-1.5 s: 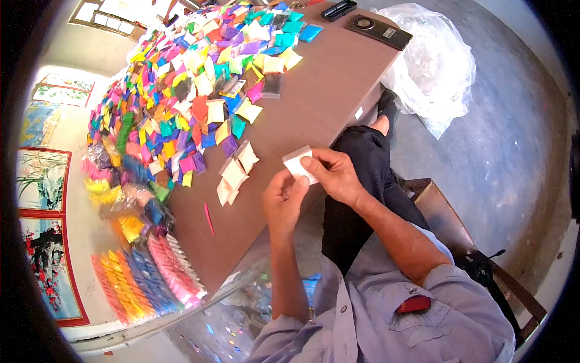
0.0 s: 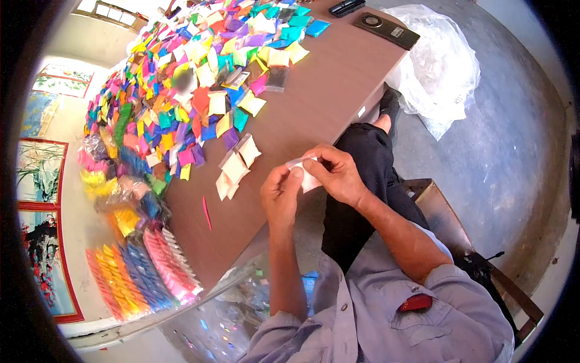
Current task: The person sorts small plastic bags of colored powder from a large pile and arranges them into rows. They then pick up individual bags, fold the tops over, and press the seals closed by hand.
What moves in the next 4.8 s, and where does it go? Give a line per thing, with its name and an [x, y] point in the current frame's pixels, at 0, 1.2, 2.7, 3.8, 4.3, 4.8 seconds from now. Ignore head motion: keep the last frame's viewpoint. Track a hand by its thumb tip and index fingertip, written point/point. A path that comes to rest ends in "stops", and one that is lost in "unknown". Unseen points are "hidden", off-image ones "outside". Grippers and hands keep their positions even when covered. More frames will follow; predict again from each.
small bag of pale peach powder: [305, 174] [302, 168] [293, 126] stops
left hand: [296, 170]/[296, 165] [300, 174]/[298, 165] [285, 163]/[283, 164] stops
right hand: [307, 164]/[304, 162] [304, 161]/[301, 156] [297, 120]/[297, 104] [298, 120]/[297, 111] stops

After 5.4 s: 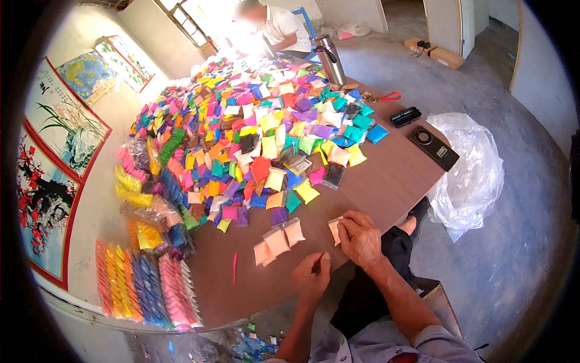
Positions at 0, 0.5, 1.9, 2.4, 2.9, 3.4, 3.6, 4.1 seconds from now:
right hand: [343, 227]/[343, 221] [333, 239]/[336, 228] [338, 239]/[341, 225] stops

